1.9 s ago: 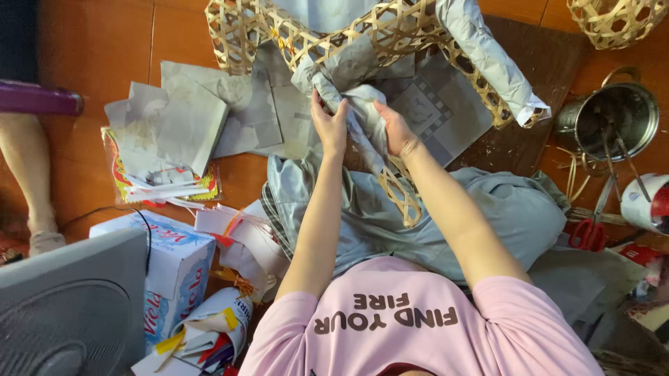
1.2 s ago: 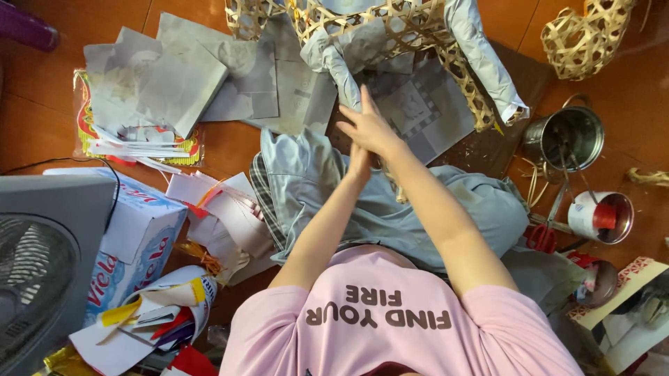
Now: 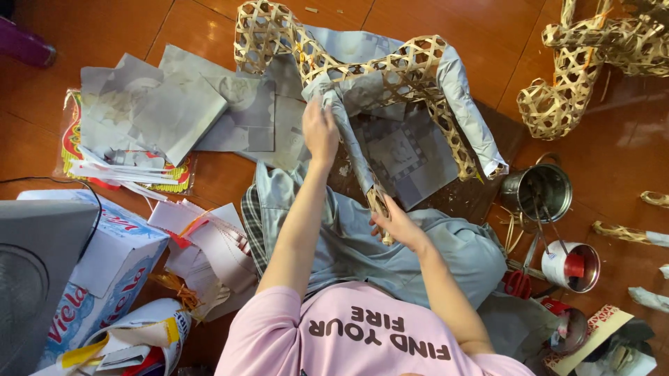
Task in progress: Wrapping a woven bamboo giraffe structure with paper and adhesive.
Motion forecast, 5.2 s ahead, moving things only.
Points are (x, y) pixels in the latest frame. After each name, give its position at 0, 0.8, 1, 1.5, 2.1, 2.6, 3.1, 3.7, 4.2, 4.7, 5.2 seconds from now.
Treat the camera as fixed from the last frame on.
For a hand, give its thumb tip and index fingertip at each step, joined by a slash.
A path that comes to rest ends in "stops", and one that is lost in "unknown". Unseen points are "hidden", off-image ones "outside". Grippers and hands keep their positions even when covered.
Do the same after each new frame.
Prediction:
woven bamboo giraffe frame: (366, 78) (389, 56) (381, 53) (307, 58) (297, 68) stops
grey paper sheet: (350, 141) (399, 65) (454, 89) (366, 120) (359, 140) stops
grey paper sheet with filmstrip print: (406, 159) (406, 159) (406, 159) (400, 152) (388, 163) (377, 160) (382, 160) (391, 166) (384, 163) (385, 165) (385, 159)
glue brush stick: (536, 214) (536, 214) (536, 214) (536, 214) (536, 214) (529, 203) (519, 179) (411, 157) (379, 213) (411, 218) (404, 204)
left hand: (327, 106)/(314, 102) (369, 162)/(362, 148) (334, 148)/(333, 111) (340, 124)/(344, 123) (372, 189)/(376, 183) (359, 181)/(364, 180) (365, 189)/(367, 187) (368, 195)/(371, 192) (360, 188)/(367, 188) (359, 191)/(367, 189) (356, 188)/(362, 185)
right hand: (373, 215)/(373, 194) (431, 148)/(408, 113) (486, 166)/(457, 131) (401, 198)/(408, 193) (392, 206)/(396, 207) (526, 222)/(529, 215) (508, 209)/(505, 201) (418, 176)/(417, 174) (395, 244)/(391, 230) (422, 253)/(422, 233) (416, 239)/(408, 222)

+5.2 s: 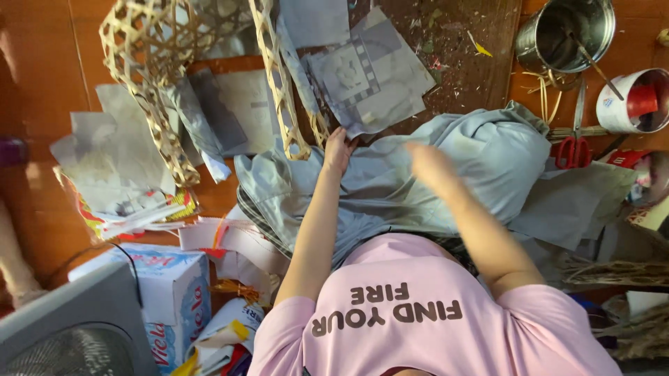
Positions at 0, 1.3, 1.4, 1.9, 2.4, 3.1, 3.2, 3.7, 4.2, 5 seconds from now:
woven bamboo giraffe frame: (183, 31) (183, 31) (183, 31) (183, 31) (183, 31) (183, 31) (183, 31) (183, 31) (228, 57) (225, 69)
grey paper sheet with filmstrip print: (371, 78) (366, 81) (367, 82) (375, 92) (371, 86) (354, 92) (347, 92) (357, 118) (371, 217) (276, 101)
glue brush stick: (392, 127) (522, 50) (505, 46) (401, 80) (379, 143) (527, 72) (526, 65) (519, 90) stops
left hand: (344, 127)/(350, 121) (343, 127)/(345, 123) (345, 129)/(349, 125) (355, 138)/(359, 136) (353, 138)/(356, 140) (340, 136)/(346, 134) (344, 131)/(347, 132) (313, 121)/(309, 109) (316, 115)/(315, 109) (220, 126)/(247, 105)
right hand: (419, 160)/(406, 143) (492, 78)/(490, 67) (489, 82)/(481, 76) (425, 112)/(418, 97) (416, 155)/(405, 138) (534, 77)/(523, 79) (530, 72)/(525, 74) (408, 117)/(403, 113) (418, 216)/(397, 209) (249, 13)/(262, 15)

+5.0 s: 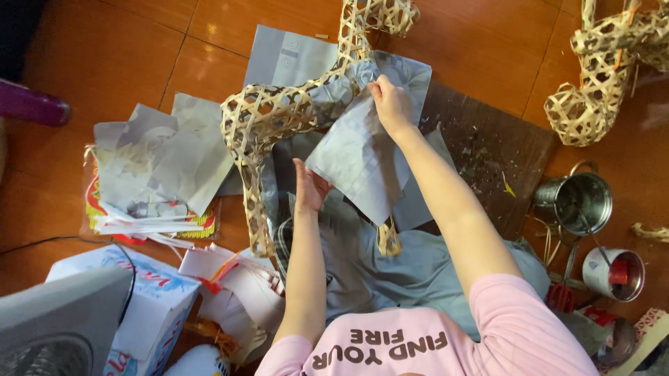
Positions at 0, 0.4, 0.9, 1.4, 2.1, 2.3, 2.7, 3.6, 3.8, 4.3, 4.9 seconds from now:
woven bamboo giraffe frame: (298, 107) (294, 97) (298, 95) (313, 99) (332, 95) (336, 93) (321, 95) (306, 96) (308, 105) (324, 82) (393, 123)
grey paper sheet: hidden hidden hidden hidden (378, 158) hidden hidden hidden hidden hidden (471, 111)
grey paper sheet with filmstrip print: (358, 157) (363, 147) (359, 147) (363, 166) (376, 151) (393, 144) (383, 144) (368, 116) (371, 137) (389, 126) hidden
left hand: (295, 159)/(325, 150) (324, 155)/(326, 159) (320, 156)/(322, 163) (377, 103)/(374, 77) (389, 94)/(376, 57) (395, 91)/(385, 53) (388, 94)/(375, 58) (371, 127)/(356, 107) (352, 142)/(335, 121) (235, 172)/(242, 169) (301, 194)/(293, 178)
right hand: (369, 83)/(378, 88) (371, 69)/(383, 77) (361, 105)/(378, 76) (363, 98)/(383, 80) (397, 177)/(377, 176) (402, 171)/(356, 173) (399, 134)/(378, 125) (368, 195)/(361, 183) (373, 202)/(362, 192) (374, 185)/(364, 175) (532, 179)/(535, 169)

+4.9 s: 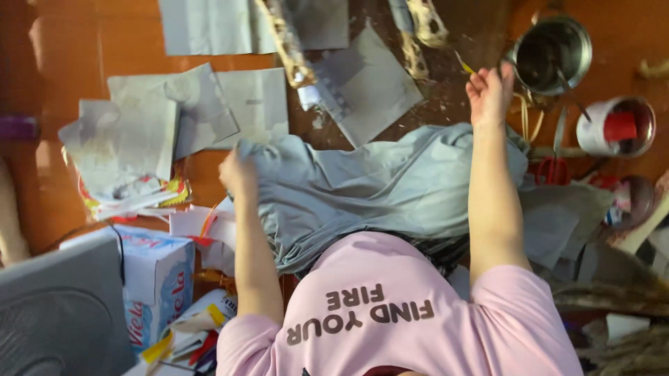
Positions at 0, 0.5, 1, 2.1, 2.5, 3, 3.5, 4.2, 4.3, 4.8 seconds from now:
grey paper sheet with checkered edge: (366, 86) (366, 86) (354, 82) (357, 84) (364, 82) (368, 84) (360, 72) (357, 70) (347, 75) (357, 87)
glue brush stick: (514, 73) (506, 76) (499, 79) (374, 82) (339, 121) (409, 102) (359, 92) (351, 69) (388, 60) (535, 68)
left hand: (251, 158)/(238, 144) (235, 136)/(235, 127) (350, 136)/(345, 131) (351, 124)/(347, 120) (356, 126)/(360, 122) (357, 120)/(362, 120) (351, 127)/(355, 127) (345, 126)/(348, 129) (343, 128)/(345, 132) (346, 125)/(327, 125)
right hand: (488, 65)/(495, 52) (527, 34)/(501, 49) (532, 95)/(534, 87) (420, 103)/(413, 88) (388, 153)/(377, 133) (438, 137)/(434, 122) (377, 110)/(383, 127) (366, 95)/(363, 88) (397, 85)/(395, 80) (531, 103)/(534, 93)

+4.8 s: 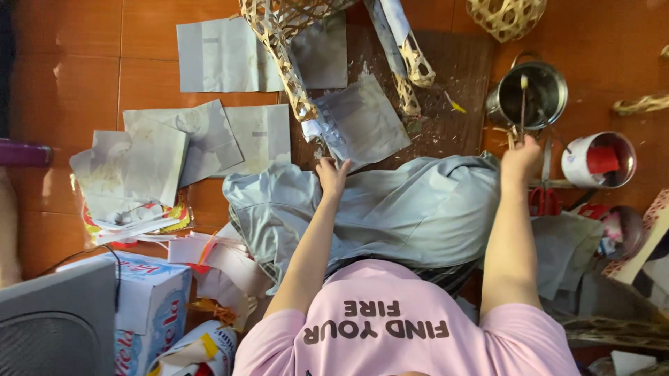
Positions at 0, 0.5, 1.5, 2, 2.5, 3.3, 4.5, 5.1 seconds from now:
woven bamboo giraffe frame: (303, 16) (303, 16) (309, 31) outside outside outside (368, 33) outside
grey paper sheet: (387, 42) (387, 42) (406, 70) (418, 69) (419, 64) (413, 71) (417, 75) hidden
grey paper sheet with filmstrip print: (395, 19) (395, 19) (414, 39) (425, 34) (428, 35) (421, 46) (436, 65) (433, 42)
grey paper sheet with checkered edge: (361, 123) (346, 136) (346, 150) (335, 147) (334, 146) (320, 140) (324, 133) (322, 129)
glue brush stick: (523, 110) (509, 96) (509, 96) (509, 96) (509, 96) (509, 96) (509, 96) (513, 89)
left hand: (347, 159)/(329, 158) (343, 153)/(342, 160) (336, 170)/(334, 166) (313, 92)/(308, 78) (319, 93)/(313, 70) (331, 117)/(309, 97) (336, 123)/(293, 107) (332, 115)/(325, 107)
right hand: (521, 141)/(523, 132) (365, 148)/(359, 143) (315, 86)/(329, 91) (313, 76)/(325, 83) (317, 102)/(325, 83) (323, 98)/(321, 104) (366, 177)/(370, 145) (520, 115)/(523, 99)

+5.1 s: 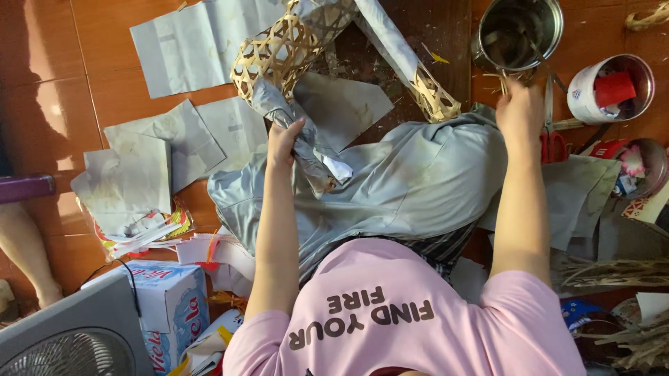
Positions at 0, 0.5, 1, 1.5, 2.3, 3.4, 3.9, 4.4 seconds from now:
woven bamboo giraffe frame: (303, 37) (289, 62) (286, 77) (279, 78) (288, 66) (289, 61) (246, 30) outside
grey paper sheet: hidden hidden (384, 76) (370, 77) (374, 78) (377, 78) outside (268, 1)
grey paper sheet with filmstrip print: (389, 37) (394, 56) (402, 60) (390, 60) (388, 52) (384, 49) outside outside
grey paper sheet with checkered edge: (295, 136) (300, 140) (304, 142) (295, 142) (296, 141) (294, 145) (229, 59) (190, 35)
glue brush stick: (500, 68) (497, 59) (330, 165) (328, 160) (506, 80) (506, 80) hidden hidden
left hand: (303, 120)/(295, 110) (303, 127)/(302, 123) (310, 130)/(304, 122) (302, 130)/(298, 122) (282, 127)/(301, 119) (303, 163)/(303, 151) (251, 93)/(233, 79) (207, 190)/(202, 193)
right hand: (512, 95)/(515, 76) (508, 94)/(499, 96) (359, 187)/(352, 174) (355, 180)/(348, 169) (519, 98)/(537, 69) (439, 135)/(471, 114) (330, 148)/(331, 132) (267, 294)/(253, 274)

